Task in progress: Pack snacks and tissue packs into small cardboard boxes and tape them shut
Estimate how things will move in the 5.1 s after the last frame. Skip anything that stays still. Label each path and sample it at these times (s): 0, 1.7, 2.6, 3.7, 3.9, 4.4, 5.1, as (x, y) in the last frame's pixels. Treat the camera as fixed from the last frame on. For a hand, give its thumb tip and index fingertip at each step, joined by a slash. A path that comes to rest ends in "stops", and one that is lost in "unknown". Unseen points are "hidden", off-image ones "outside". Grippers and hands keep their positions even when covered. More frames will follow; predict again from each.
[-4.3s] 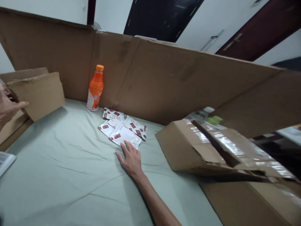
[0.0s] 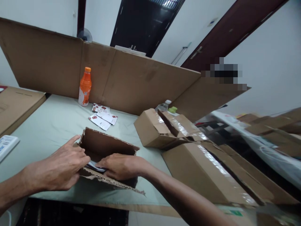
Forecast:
white pouch with brown squares: (108, 117) (99, 160) (100, 162) (100, 162) hidden hidden hidden
white pouch with brown squares: (100, 122) (100, 122) (100, 122) (184, 122) (102, 162) (103, 156) hidden
left hand: (78, 171)/(83, 172) (79, 171)/(81, 172) (79, 166)/(82, 170) (79, 167)/(81, 171) (80, 165)/(80, 170) (77, 161)/(85, 145) (87, 152)/(91, 136)
right hand: (106, 173)/(99, 174) (112, 161)/(103, 162) (116, 131)/(113, 128) (157, 152)/(150, 160) (127, 162)/(116, 168) (138, 157)/(131, 151) (130, 164)/(126, 141)

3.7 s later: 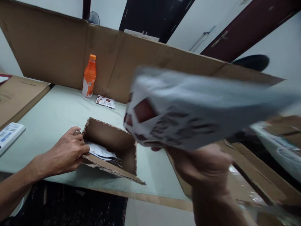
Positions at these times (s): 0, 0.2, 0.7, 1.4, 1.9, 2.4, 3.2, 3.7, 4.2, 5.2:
small cardboard box with torn flaps: (111, 149) (111, 149) (107, 144) (109, 145) (104, 141) (184, 165) (179, 155) stops
white pouch with brown squares: (198, 110) (104, 150) (105, 145) hidden hidden hidden hidden hidden hidden hidden
pale green tablecloth: (66, 116) (66, 116) (66, 116) (66, 116) (66, 116) (66, 116) (66, 116) (66, 116) (97, 126) (105, 140)
left hand: (81, 154)/(83, 158) (81, 153)/(82, 157) (78, 149)/(86, 133) (88, 140)/(93, 125) (86, 148)/(97, 133) (164, 151)/(168, 135) unknown
right hand: (161, 143)/(153, 151) (128, 152)/(117, 157) (140, 147)/(133, 142) (131, 154)/(129, 131) (123, 161)/(120, 138) (192, 184)/(215, 175) unknown

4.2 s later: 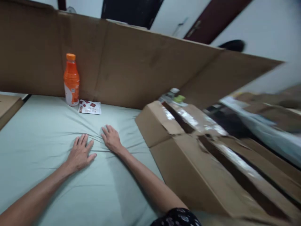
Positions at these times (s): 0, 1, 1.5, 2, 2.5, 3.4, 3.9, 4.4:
small cardboard box with torn flaps: (193, 173) (193, 173) (193, 173) (193, 173) (193, 173) (164, 194) outside outside
pale green tablecloth: (87, 154) (95, 175) (106, 170) (104, 163) (95, 172) (48, 174) stops
left hand: (93, 154)/(93, 142) outside outside (95, 225)/outside outside unknown
right hand: (102, 134)/(102, 128) (158, 214)/(151, 201) (235, 207)/(239, 201) (231, 202)/(234, 195) outside unknown

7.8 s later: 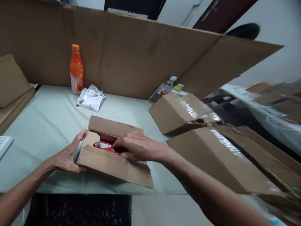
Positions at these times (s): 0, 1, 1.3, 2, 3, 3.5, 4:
small taped cardboard box: (113, 153) (88, 149) (90, 151) (62, 124) outside (8, 78) (8, 78)
taped brown cardboard box: (181, 113) (181, 113) (181, 113) (181, 113) (181, 113) (181, 113) (177, 108)
red snack packet: hidden (80, 152) (85, 154) (100, 95) stops
left hand: (86, 170)/(84, 128) (71, 170)/(61, 131) (72, 170)/(62, 132) (51, 141)/(27, 114) (2, 95)/outside (42, 106)/(39, 105) unknown

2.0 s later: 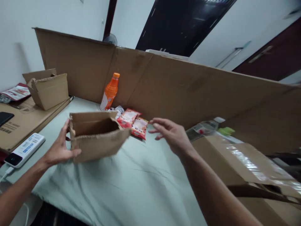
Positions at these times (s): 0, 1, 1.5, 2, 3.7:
small taped cardboard box: (96, 136) (48, 87) (59, 84) stops
taped brown cardboard box: (230, 160) (230, 160) (230, 160) (235, 157) (151, 209)
left hand: (81, 149)/(69, 118) (52, 98)/(41, 90) (76, 112)/(73, 110) unknown
right hand: (149, 123)/(150, 121) (149, 188)/(145, 183) (163, 195)/(154, 189) (250, 158)/(260, 153) (152, 195)/(137, 189)

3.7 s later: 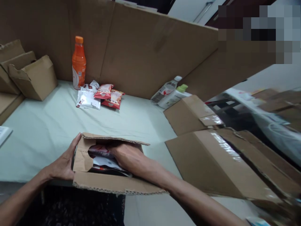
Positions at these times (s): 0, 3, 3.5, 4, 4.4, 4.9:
taped brown cardboard box: (111, 163) outside stops
long taped cardboard box: (212, 160) hidden hidden (162, 157) (103, 172) (104, 162)
white printed pouch: (107, 163) (109, 96) stops
white pouch with brown squares: hidden hidden hidden hidden (103, 161) (97, 157)
left hand: (85, 178)/(78, 133) (22, 124)/(17, 124) (9, 133)/(10, 132) (46, 137)/(42, 117) (76, 178)/(76, 134) (77, 178)/(75, 135)

